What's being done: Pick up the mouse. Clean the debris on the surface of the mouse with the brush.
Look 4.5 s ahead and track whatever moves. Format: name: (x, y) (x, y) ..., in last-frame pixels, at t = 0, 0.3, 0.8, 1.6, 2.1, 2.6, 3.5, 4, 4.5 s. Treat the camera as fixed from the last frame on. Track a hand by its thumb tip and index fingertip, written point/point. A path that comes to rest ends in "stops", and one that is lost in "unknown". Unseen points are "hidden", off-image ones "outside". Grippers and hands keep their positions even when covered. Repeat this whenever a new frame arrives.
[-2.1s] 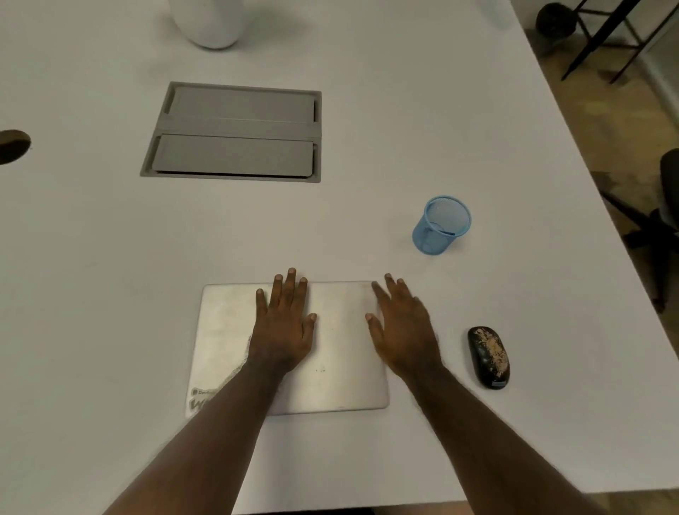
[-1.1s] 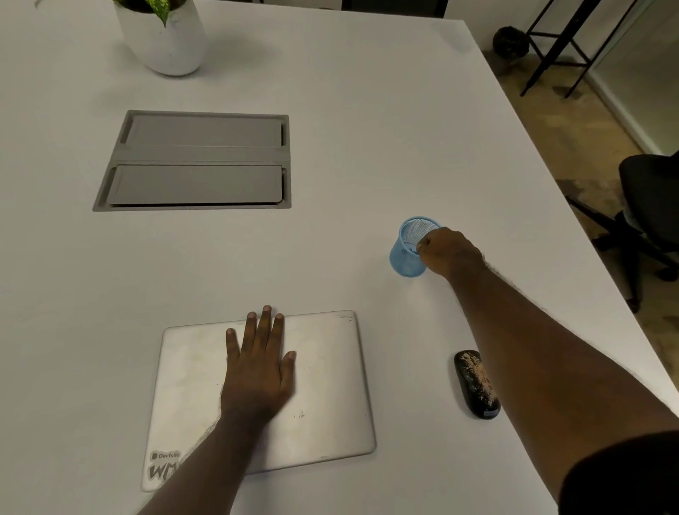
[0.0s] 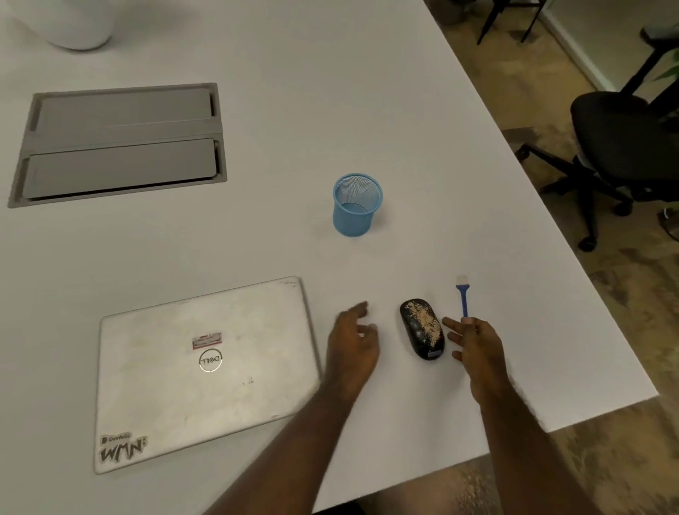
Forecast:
small blue brush with white bristles: (464, 302) (457, 298) (454, 300) (478, 308) (541, 377) outside hidden hidden hidden
black Lenovo computer mouse: (422, 328) (422, 328) (423, 329) (437, 337) (468, 392) outside outside outside outside
left hand: (369, 325)/(367, 303) (397, 326)/(396, 317) (405, 327)/(410, 322) (421, 336)/(426, 328) (445, 376)/(465, 373) outside outside outside outside
right hand: (468, 318)/(457, 318) (459, 315)/(450, 316) (456, 318)/(447, 318) (479, 330)/(468, 327) (534, 403)/(517, 399) outside unknown

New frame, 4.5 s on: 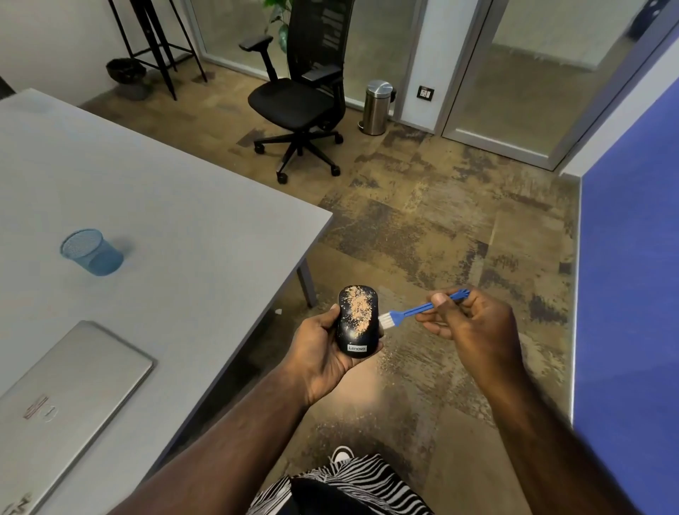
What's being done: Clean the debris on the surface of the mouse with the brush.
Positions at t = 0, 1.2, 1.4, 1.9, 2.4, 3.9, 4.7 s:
small blue brush with white bristles: (421, 309) (427, 274) (410, 281) (427, 276) (423, 283) (421, 303) (419, 276)
black Lenovo computer mouse: (358, 321) (371, 334) (373, 337) (376, 341) (378, 345) (365, 329) (377, 337)
left hand: (339, 310)/(368, 315) (354, 320)/(383, 325) (356, 322)/(384, 328) (360, 327)/(386, 332) (362, 330)/(389, 337) (347, 316)/(374, 321) (360, 324)/(390, 327)
right hand: (436, 296)/(432, 298) (439, 259)/(436, 266) (423, 266)/(420, 272) (439, 262)/(440, 272) (432, 267)/(435, 275) (435, 285)/(431, 288) (428, 260)/(429, 268)

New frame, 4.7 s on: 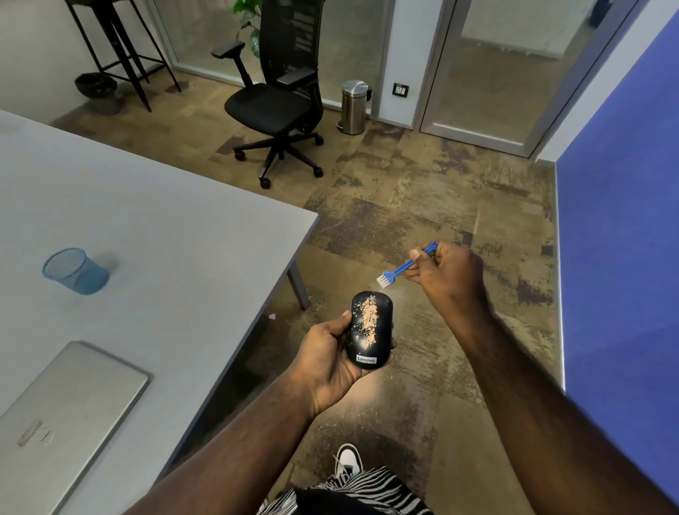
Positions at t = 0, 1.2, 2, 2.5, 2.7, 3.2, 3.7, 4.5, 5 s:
small blue brush with white bristles: (405, 267) (421, 271) (400, 300) (421, 271) (413, 299) (414, 277) (415, 297) (411, 311) (393, 312)
black Lenovo computer mouse: (369, 329) (366, 326) (365, 316) (367, 322) (364, 320) (367, 324) (361, 319) (366, 311) (370, 310)
left hand: (352, 317)/(381, 318) (346, 313)/(376, 314) (345, 304)/(374, 309) (347, 311)/(375, 313) (344, 309)/(372, 311) (347, 312)/(377, 313) (342, 307)/(372, 310) (347, 301)/(380, 302) (350, 299)/(382, 298)
right hand: (413, 250)/(414, 258) (434, 254)/(433, 259) (411, 287)/(408, 286) (433, 255)/(431, 257) (422, 281)/(422, 284) (425, 265)/(422, 264) (426, 284)/(422, 278) (424, 296)/(418, 292) (407, 300)/(404, 298)

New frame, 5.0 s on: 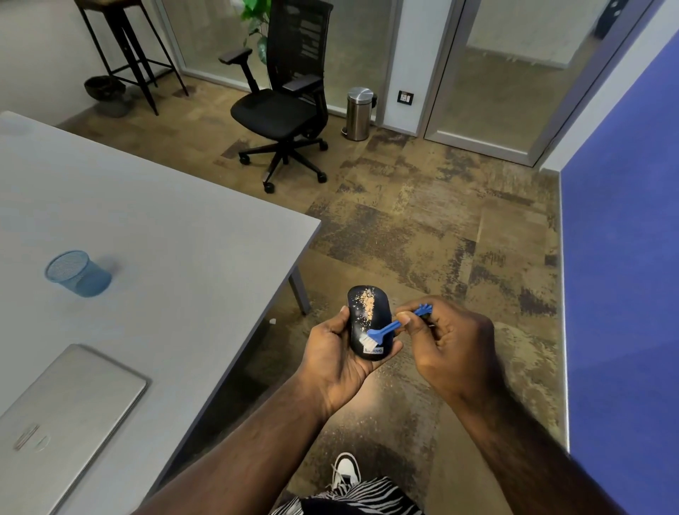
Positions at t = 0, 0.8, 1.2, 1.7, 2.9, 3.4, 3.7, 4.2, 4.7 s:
small blue brush with white bristles: (394, 326) (395, 318) (418, 277) (379, 332) (410, 292) (410, 286) (409, 292) (415, 285) (413, 299)
right hand: (408, 314)/(404, 312) (407, 302)/(406, 302) (432, 260)/(436, 271) (391, 319)/(385, 316) (420, 271)/(421, 275) (420, 269)/(421, 272) (418, 274)/(416, 276) (425, 271)/(423, 270) (421, 280)/(421, 283)

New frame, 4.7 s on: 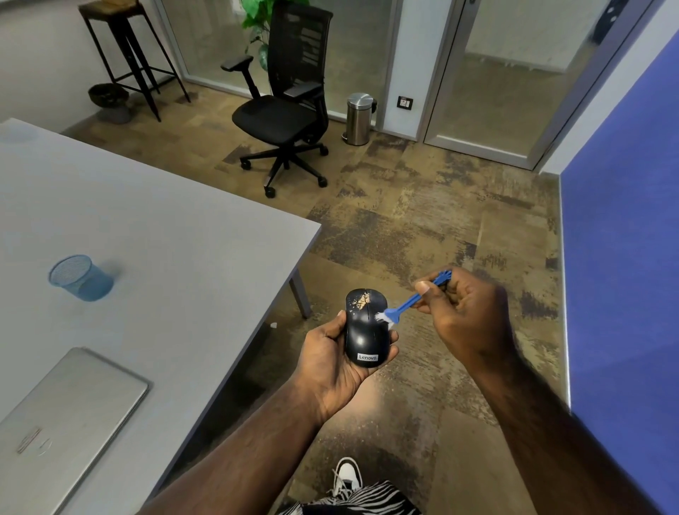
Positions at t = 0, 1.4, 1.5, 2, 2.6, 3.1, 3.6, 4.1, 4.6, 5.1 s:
small blue brush with white bristles: (412, 301) (405, 306) (398, 315) (410, 288) (373, 315) (374, 346) (406, 329) (404, 299) (403, 273) (407, 271)
right hand: (419, 282)/(419, 285) (416, 289)/(411, 292) (410, 294)/(407, 298) (421, 271)/(418, 271) (384, 310)/(376, 309) (381, 334)/(374, 333) (421, 316)/(414, 319) (416, 286)/(412, 285) (414, 258)/(409, 257) (419, 254)/(413, 253)

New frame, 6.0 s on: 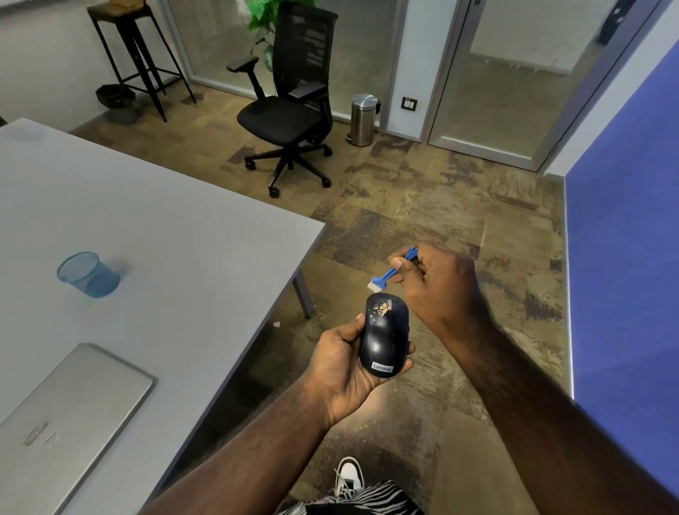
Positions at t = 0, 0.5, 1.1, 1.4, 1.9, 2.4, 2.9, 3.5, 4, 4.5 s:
small blue brush with white bristles: (392, 272) (383, 281) (404, 272) (409, 269) (408, 269) (405, 264) (399, 266) (403, 271) (401, 281) (398, 279)
left hand: (366, 317)/(398, 323) (366, 316)/(398, 321) (363, 315)/(394, 320) (357, 314)/(389, 317) stops
right hand: (401, 255)/(397, 254) (392, 260)/(388, 260) (413, 252)/(411, 253) (419, 250)/(415, 250) (416, 250)/(412, 248) (417, 249)/(411, 248) (407, 250)/(402, 248) (414, 254)/(406, 253) (412, 263)/(405, 262) (407, 259)/(403, 259)

